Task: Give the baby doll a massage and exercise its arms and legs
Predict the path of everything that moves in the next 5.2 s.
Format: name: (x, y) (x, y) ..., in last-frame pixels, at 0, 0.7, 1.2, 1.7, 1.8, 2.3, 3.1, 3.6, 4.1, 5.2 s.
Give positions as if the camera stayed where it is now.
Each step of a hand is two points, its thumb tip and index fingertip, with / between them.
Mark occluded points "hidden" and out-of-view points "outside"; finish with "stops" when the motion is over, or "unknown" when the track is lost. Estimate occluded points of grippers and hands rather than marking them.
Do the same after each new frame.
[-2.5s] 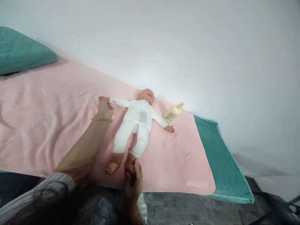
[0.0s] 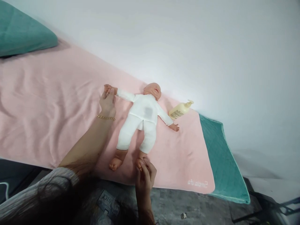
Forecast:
left hand: (113, 89)/(110, 85) (133, 94)/(129, 88) (142, 110)/(145, 109) (121, 88)/(119, 84) (113, 87)/(113, 84) (110, 90)/(109, 88) (141, 109)/(146, 110) (128, 91)/(124, 84) (111, 88)/(111, 86) (144, 112)/(147, 110)

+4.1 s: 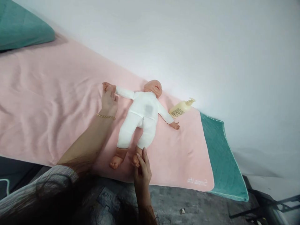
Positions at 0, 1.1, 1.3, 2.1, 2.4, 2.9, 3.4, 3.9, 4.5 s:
left hand: (110, 85)/(110, 83) (145, 110)/(148, 108) (145, 109)/(147, 107) (108, 88)/(112, 87) (110, 87)/(111, 85) (142, 102)/(143, 95) (143, 110)/(148, 109) (136, 95)/(136, 87) (108, 87)/(110, 86)
right hand: (138, 162)/(137, 153) (152, 136)/(154, 127) (151, 135)/(155, 125) (138, 161)/(138, 153) (138, 162)/(138, 154) (152, 150)/(156, 139) (155, 132)/(159, 122) (153, 141)/(155, 131) (141, 163)/(141, 154)

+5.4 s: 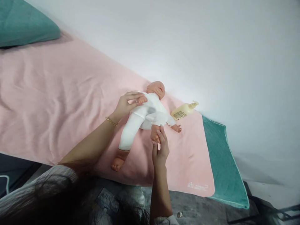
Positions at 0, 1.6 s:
left hand: (144, 102)/(145, 96) (111, 85)/(119, 88)
right hand: (155, 140)/(158, 130) (141, 164)/(142, 156)

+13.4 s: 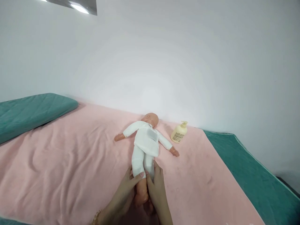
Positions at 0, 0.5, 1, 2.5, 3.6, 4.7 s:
right hand: (148, 171)/(148, 160) (152, 173)/(156, 157) (160, 148)/(161, 140) (155, 146)/(150, 146) (153, 145)/(148, 145) (159, 130)/(155, 134)

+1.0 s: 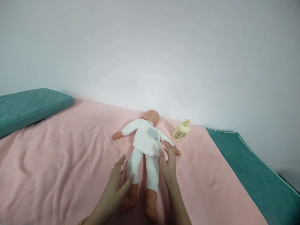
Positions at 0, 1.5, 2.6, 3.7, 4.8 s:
left hand: (131, 173)/(127, 153) (144, 147)/(146, 146) (145, 147)/(147, 145) (148, 131)/(149, 133) (147, 128)/(148, 131)
right hand: (161, 149)/(162, 140) (156, 146)/(150, 146) (153, 145)/(148, 144) (161, 129)/(156, 133) (151, 130)/(148, 131)

